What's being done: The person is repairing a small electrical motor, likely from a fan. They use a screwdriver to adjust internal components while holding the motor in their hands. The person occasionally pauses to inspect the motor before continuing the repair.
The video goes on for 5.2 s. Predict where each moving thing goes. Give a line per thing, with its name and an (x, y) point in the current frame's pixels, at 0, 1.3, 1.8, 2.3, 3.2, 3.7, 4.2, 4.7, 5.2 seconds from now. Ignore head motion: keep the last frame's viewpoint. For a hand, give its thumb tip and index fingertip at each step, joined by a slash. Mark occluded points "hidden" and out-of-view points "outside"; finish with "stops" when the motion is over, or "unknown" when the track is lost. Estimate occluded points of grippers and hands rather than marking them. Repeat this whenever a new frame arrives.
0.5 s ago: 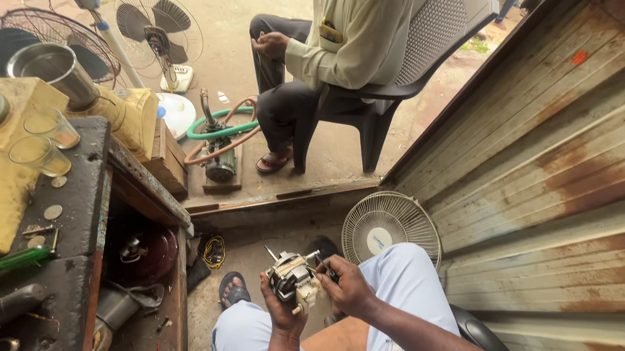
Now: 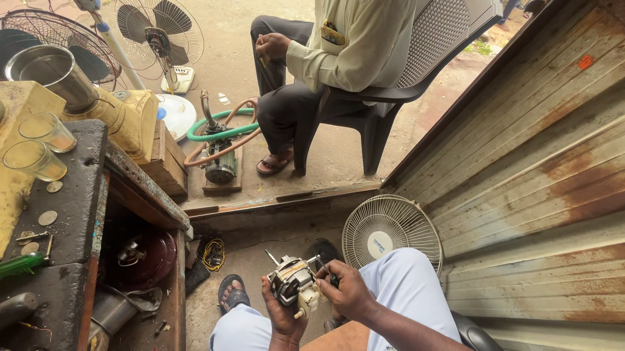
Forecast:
small metal fan motor: (293, 282) (303, 279) (304, 280) (304, 279) (303, 280) (304, 279) (305, 280) (307, 278) (313, 276)
small dark green screwdriver: (329, 277) (337, 270) (341, 271) (341, 272) (340, 271) (335, 274) (339, 269) hidden hidden
left hand: (262, 278)/(292, 266) (272, 277)/(301, 265) (272, 275)/(304, 265) (274, 274)/(303, 264) (272, 278)/(303, 268) (274, 277)/(304, 269) (275, 278)/(303, 268) (279, 274)/(304, 264) (288, 272)/(305, 262)
right hand: (318, 283)/(321, 280) (324, 272)/(324, 273) (325, 275)/(325, 275) (325, 273)/(327, 275) (323, 276)/(326, 276) (325, 274)/(328, 277) (323, 274)/(328, 276) (325, 276)/(329, 278) (330, 277)/(331, 279)

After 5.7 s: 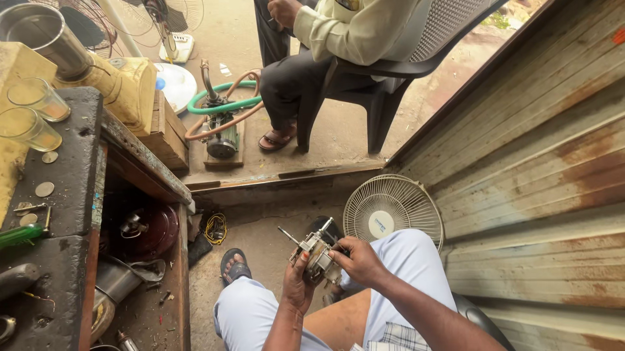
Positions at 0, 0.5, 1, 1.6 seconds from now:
left hand: (304, 252)/(311, 244) (300, 253)/(310, 240) (304, 264)/(309, 252) (306, 265)/(314, 251)
right hand: (331, 254)/(334, 253) (395, 309)/(406, 319) outside outside

